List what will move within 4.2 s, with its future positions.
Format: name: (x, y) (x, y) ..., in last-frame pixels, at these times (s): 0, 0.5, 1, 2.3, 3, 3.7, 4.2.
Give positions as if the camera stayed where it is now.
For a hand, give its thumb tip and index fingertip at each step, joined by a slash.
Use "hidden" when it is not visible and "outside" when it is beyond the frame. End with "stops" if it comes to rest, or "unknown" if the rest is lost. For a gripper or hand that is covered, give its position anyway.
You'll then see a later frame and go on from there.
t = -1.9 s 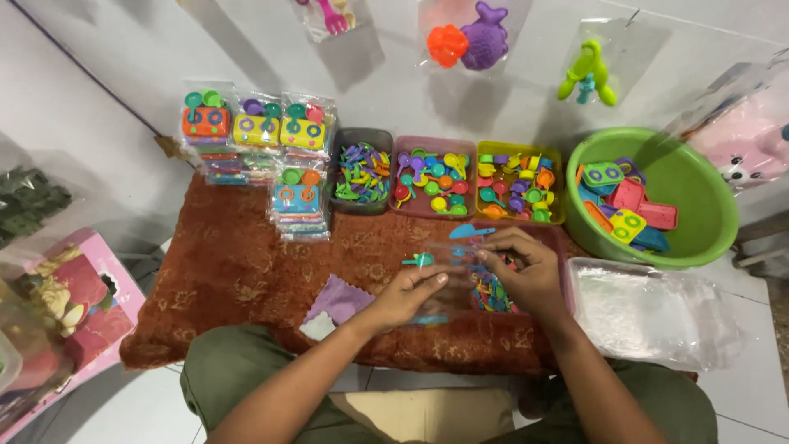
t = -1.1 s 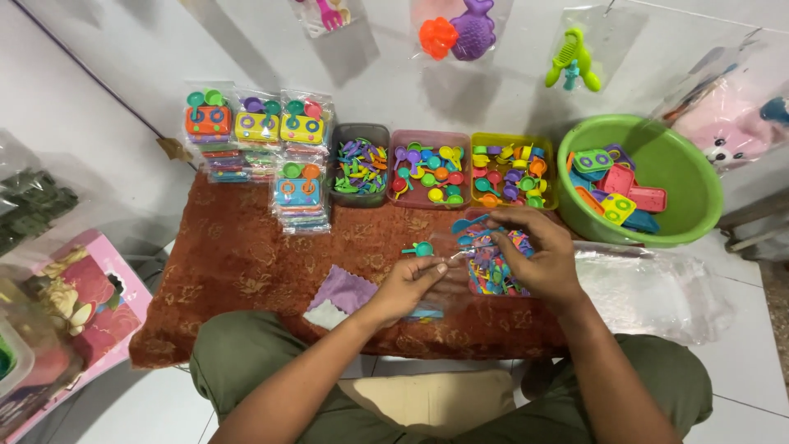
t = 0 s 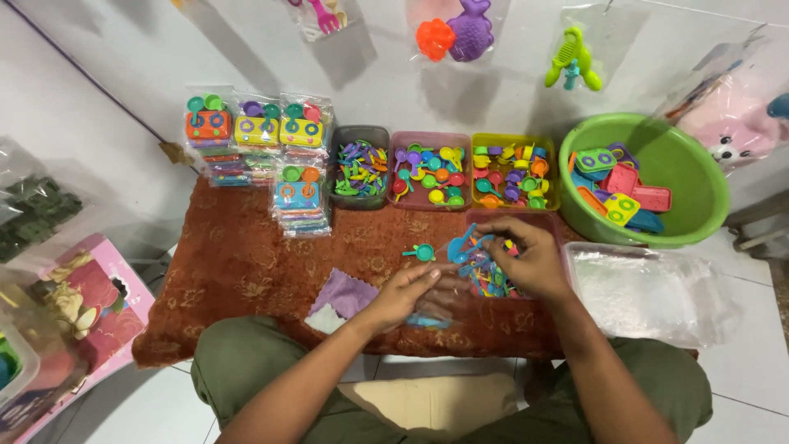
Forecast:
clear plastic bag with blue toy stove: (439, 294) (441, 285) (452, 331) (446, 258) (458, 239) (471, 244) (457, 243)
bunch of blue toy utensils: (465, 248) (466, 250) (482, 279) (458, 225) (467, 191) (460, 228) (444, 235)
left hand: (443, 271)/(457, 261) (436, 267)/(453, 262) (444, 294)/(465, 296) (443, 232)/(453, 222) (454, 269)/(461, 250) (458, 264)/(459, 258) (454, 247)/(453, 244)
right hand: (484, 246)/(479, 230) (482, 251)/(479, 232) (499, 275)/(498, 255) (467, 246)/(476, 210) (479, 188)/(486, 170) (477, 211)/(475, 198) (462, 233)/(466, 215)

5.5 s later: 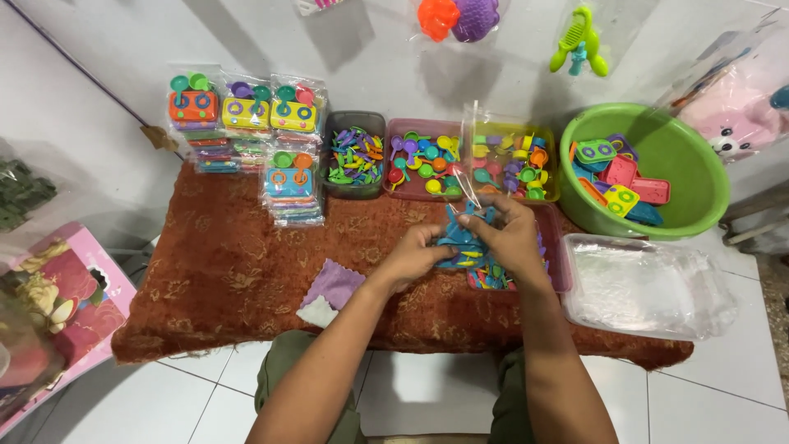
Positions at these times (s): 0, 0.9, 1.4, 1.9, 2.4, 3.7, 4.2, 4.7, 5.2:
clear plastic bag with blue toy stove: (469, 228) (470, 231) (471, 231) (468, 231) (461, 227) (397, 211) (389, 206) (399, 204) (444, 223)
bunch of blue toy utensils: (461, 227) (465, 228) (463, 231) (459, 236) (456, 238) (401, 233) (394, 228) hidden hidden
teal toy frying pan: hidden hidden hidden hidden hidden hidden (424, 237) (439, 201) (448, 215)
left hand: (458, 253)/(461, 240) (457, 255)/(461, 241) (447, 246)/(456, 233) (445, 235)/(458, 228) (441, 230)/(453, 219) (389, 191)/(394, 182) (390, 194)/(389, 180) (403, 210)/(407, 186) (460, 253)/(428, 184)
right hand: (462, 221)/(472, 201) (461, 222)/(470, 202) (461, 224)/(470, 207) (469, 213)/(467, 199) (476, 224)/(477, 186) (423, 247)/(428, 247) (435, 236)/(431, 234) (436, 204)/(440, 196) (456, 209)/(454, 205)

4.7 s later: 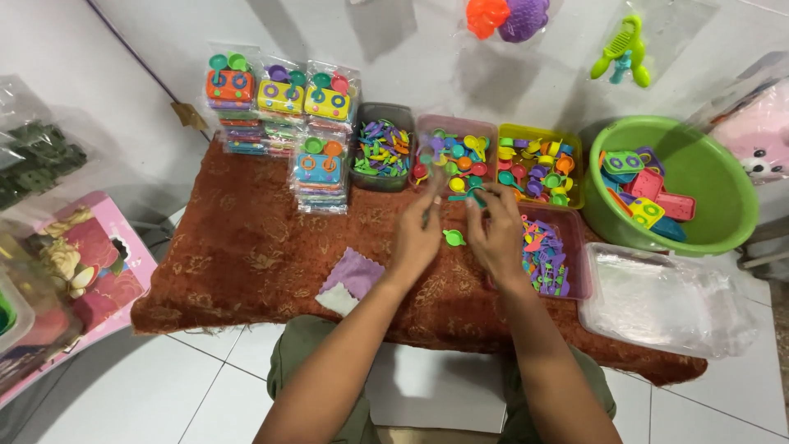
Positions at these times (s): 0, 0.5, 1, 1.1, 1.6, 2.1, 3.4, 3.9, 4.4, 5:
clear plastic bag with blue toy stove: (433, 197) (478, 220) (465, 250) (458, 242) (457, 240) (458, 247) (483, 242) (482, 237) (477, 236) (476, 236)
teal toy frying pan: (473, 197) (483, 212) (481, 220) (489, 207) (509, 201) (491, 218) (519, 217) (506, 226) (487, 230) (479, 230)
left hand: (436, 204)/(442, 180) (492, 251)/(465, 180) (448, 205)/(451, 196) (456, 205)/(460, 195) (458, 218)/(461, 210) (470, 219)/(475, 211) (471, 273)/(472, 246) (466, 262)/(470, 249) (467, 258)/(468, 244) (469, 259)/(471, 231)
right hand: (470, 200)/(474, 193) (491, 207)/(490, 202) (471, 229)/(476, 213) (476, 218)/(487, 199) (490, 217)/(510, 194) (489, 216)/(493, 203) (508, 208)/(515, 197) (508, 211)/(514, 192) (494, 223)/(496, 201) (486, 233)/(489, 220)

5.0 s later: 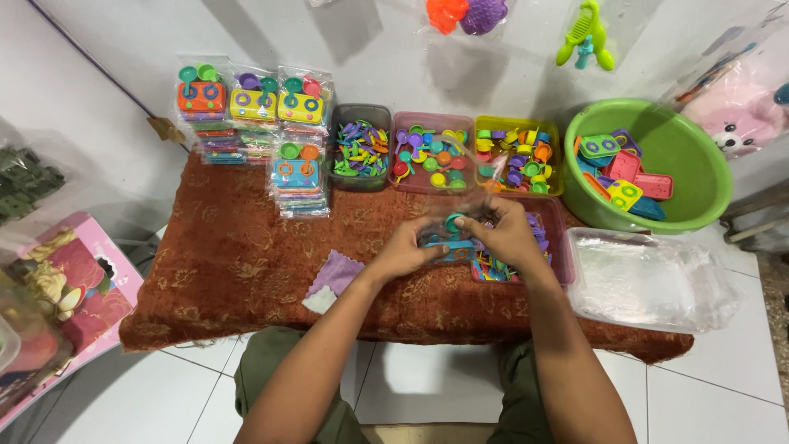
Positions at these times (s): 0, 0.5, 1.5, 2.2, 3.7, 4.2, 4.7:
clear plastic bag with blue toy stove: (451, 229) (447, 230) (446, 228) (423, 209) (480, 237) (489, 244) (482, 250)
teal toy frying pan: (454, 223) (453, 219) (448, 228) (426, 202) (472, 261) (482, 267) (478, 269)
light green toy pot: hidden hidden hidden hidden (564, 158) (532, 183) (501, 208)
left hand: (446, 253)/(447, 224) (446, 250)/(449, 226) (430, 237)/(440, 220) (413, 209)/(414, 206) (458, 251)/(461, 258) (471, 256)/(480, 251) (460, 274)/(472, 247)
right hand: (460, 225)/(463, 213) (458, 215)/(462, 208) (452, 224)/(456, 192) (461, 208)/(450, 191) (556, 169)/(568, 154) (515, 202)/(527, 198) (498, 212)/(503, 211)

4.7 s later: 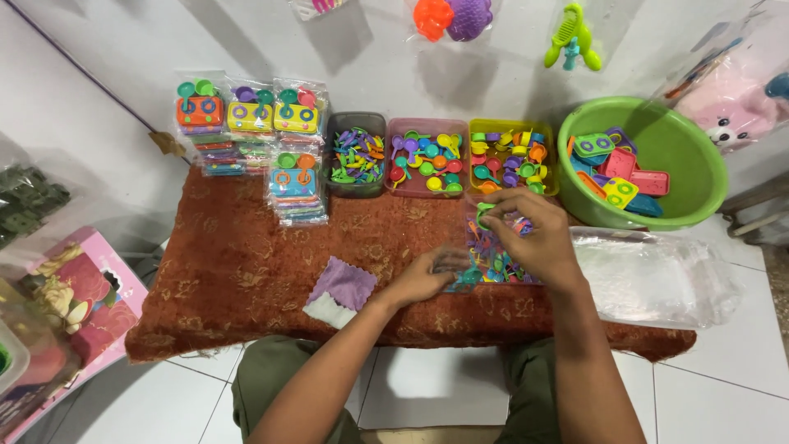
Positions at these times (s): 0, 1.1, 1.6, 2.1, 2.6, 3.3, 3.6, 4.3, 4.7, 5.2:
clear plastic bag with blue toy stove: (471, 257) (447, 254) (443, 253) (442, 249) (449, 241) (446, 245) (442, 244) (437, 239) stops
teal toy frying pan: (470, 275) (451, 274) (449, 270) (446, 261) (466, 245) (462, 239) (460, 237) (457, 229) stops
light green toy pot: (486, 216) (444, 232) (440, 232) (434, 246) (447, 243) (440, 244) (435, 235) (434, 230) (433, 232) (429, 233)
left hand: (452, 281)/(464, 253) (438, 261)/(445, 239) (439, 260)/(443, 236) (442, 252)/(437, 223) (433, 268)/(443, 250) (442, 261)/(442, 245) (439, 250)/(439, 234) (422, 220)/(435, 223) (423, 220)/(430, 222) (423, 217)/(429, 217)
right hand: (483, 219)/(488, 218) (456, 231)/(489, 178) (456, 226)/(459, 216) (448, 236)/(451, 229) (457, 226)/(460, 206) (448, 247)/(446, 232) (442, 254)/(444, 210) (443, 246)/(447, 220) (449, 241)/(449, 220) (454, 239)/(454, 220)

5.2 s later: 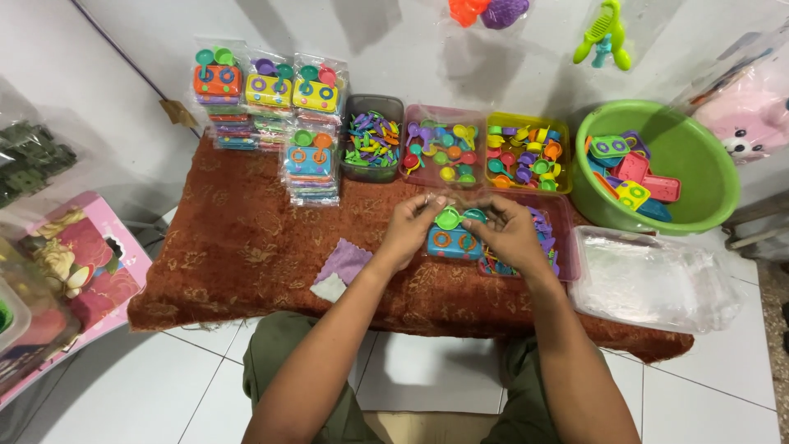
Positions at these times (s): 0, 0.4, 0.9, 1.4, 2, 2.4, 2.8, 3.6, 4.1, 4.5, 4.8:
clear plastic bag with blue toy stove: (455, 226) (456, 218) (455, 214) (454, 212) (453, 216) (459, 226) (455, 212) (308, 140) (306, 145) (314, 142) (321, 138)
teal toy frying pan: (473, 217) (472, 221) (471, 219) (470, 218) (466, 216) (477, 219) (472, 197) (316, 127) (314, 132) (325, 129) (336, 127)
light green toy pot: (448, 218) (447, 216) (449, 215) (448, 214) (446, 211) (453, 213) (448, 196) (297, 122) (295, 127) (306, 124) (317, 121)
left hand: (445, 201)/(450, 201) (444, 196)/(448, 195) (440, 197)/(439, 194) (434, 193)/(422, 187) (434, 202)/(433, 195) (455, 230)/(437, 182) (444, 216)/(427, 184) (289, 140)/(283, 129) (292, 139)/(274, 125) (316, 142)/(322, 138) (383, 189)/(392, 193)
right hand: (471, 226)/(473, 207) (477, 207)/(485, 201) (485, 198)/(487, 194) (487, 198)/(500, 188) (476, 205)/(481, 199) (489, 198)/(496, 189) (469, 216)/(487, 184) (481, 233)/(472, 224) (468, 226)/(454, 224) (467, 214)/(464, 208) (580, 201)/(579, 196)

